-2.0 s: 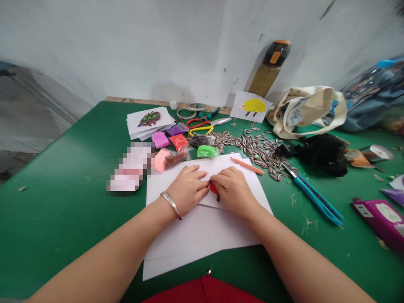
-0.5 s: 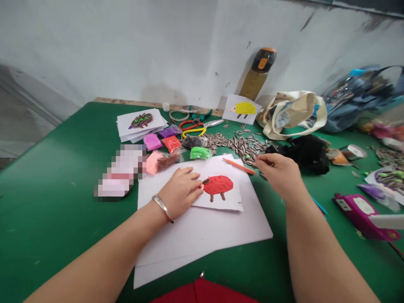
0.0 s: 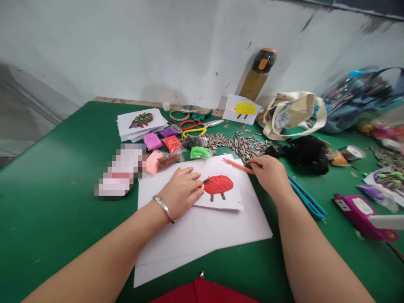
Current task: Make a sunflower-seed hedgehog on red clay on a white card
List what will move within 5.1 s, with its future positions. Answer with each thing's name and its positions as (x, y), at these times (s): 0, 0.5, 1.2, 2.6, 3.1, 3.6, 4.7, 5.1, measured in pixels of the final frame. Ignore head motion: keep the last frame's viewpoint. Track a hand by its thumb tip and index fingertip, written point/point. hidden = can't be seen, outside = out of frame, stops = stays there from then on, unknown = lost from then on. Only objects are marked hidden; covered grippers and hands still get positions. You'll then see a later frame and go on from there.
striped sunflower seed: (248, 162) (247, 163) (205, 183) hidden (207, 184) stops
right hand: (254, 163)/(248, 163) (251, 166)/(248, 169) (212, 186)/(206, 190) (210, 184)/(206, 188) (214, 182)/(210, 185) (214, 180)/(212, 187) (213, 180)/(210, 187) (214, 179)/(210, 183)

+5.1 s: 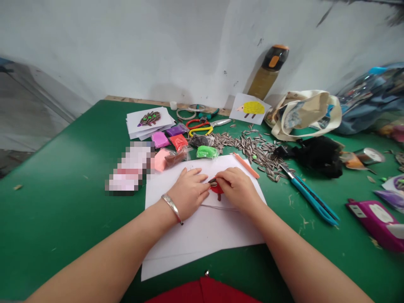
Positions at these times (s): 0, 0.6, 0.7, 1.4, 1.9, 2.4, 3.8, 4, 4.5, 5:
right hand: (221, 178)/(217, 182) (218, 184)/(217, 191) (218, 184)/(217, 190) (217, 182)/(219, 191) (241, 169)/(237, 174) (262, 167)/(257, 171) (223, 187)/(218, 194) (220, 187)/(219, 195) stops

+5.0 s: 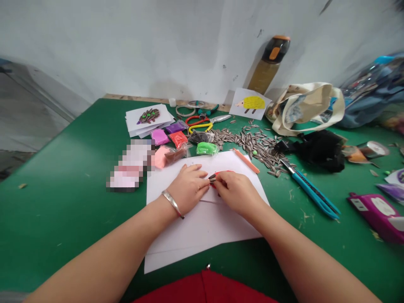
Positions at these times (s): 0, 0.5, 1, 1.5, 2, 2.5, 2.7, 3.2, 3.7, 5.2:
right hand: (218, 181)/(220, 189) (218, 182)/(220, 188) (221, 180)/(222, 190) (221, 179)/(223, 189) (223, 178)/(224, 187) (227, 176)/(228, 186) (229, 175)/(230, 186) (264, 158)/(258, 159) (260, 160)/(257, 167) (223, 169)/(216, 168)

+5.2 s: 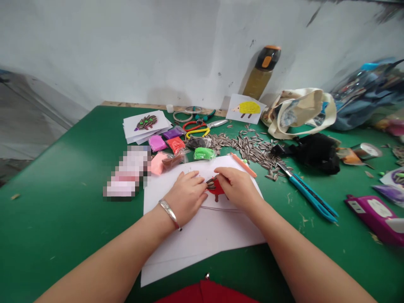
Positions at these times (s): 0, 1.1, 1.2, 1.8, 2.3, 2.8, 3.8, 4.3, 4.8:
left hand: (206, 193)/(208, 194) (208, 193)/(207, 193) (208, 193)/(208, 193) (208, 193)/(211, 191) (208, 193)/(211, 193) (208, 194)/(211, 190) (208, 193)/(212, 188) (206, 192)/(211, 184) (206, 191)/(208, 191)
right hand: (221, 175)/(214, 173) (220, 177)/(215, 179) (219, 177)/(215, 179) (218, 177)/(214, 181) (218, 177)/(214, 181) (218, 178)/(214, 182) (219, 177)/(217, 183) (262, 168)/(256, 173) (273, 175)/(265, 174)

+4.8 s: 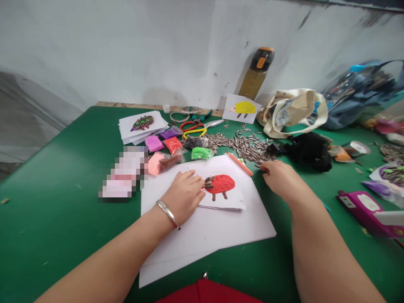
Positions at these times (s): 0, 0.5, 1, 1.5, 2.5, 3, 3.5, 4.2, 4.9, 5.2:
striped sunflower seed: (258, 166) (259, 167) (260, 157) (210, 182) stops
left hand: (204, 190)/(206, 190) (204, 191)/(206, 192) (204, 192)/(206, 191) (209, 189)/(215, 188) (209, 186)/(214, 190) (209, 185)/(211, 195) (206, 184)/(210, 184) stops
right hand: (268, 173)/(261, 172) (270, 175)/(262, 174) (264, 160)/(257, 158) (214, 192)/(209, 190) (216, 186)/(209, 186) (217, 188)/(208, 190) (222, 180)/(218, 186) (218, 180)/(214, 184) stops

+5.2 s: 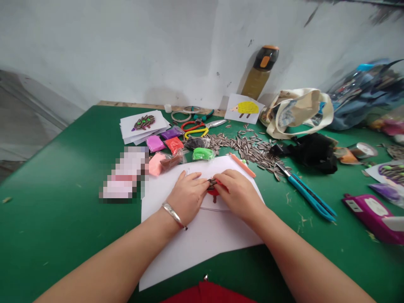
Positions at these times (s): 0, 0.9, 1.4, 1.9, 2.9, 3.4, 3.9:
striped sunflower seed: hidden hidden hidden (259, 164) (225, 180) (221, 182) (216, 184)
right hand: (220, 182)/(217, 188) (219, 181)/(219, 188) (243, 168)/(239, 172) (264, 166)/(259, 167) (231, 182)/(228, 188) (228, 183)/(225, 192) (222, 185)/(216, 190)

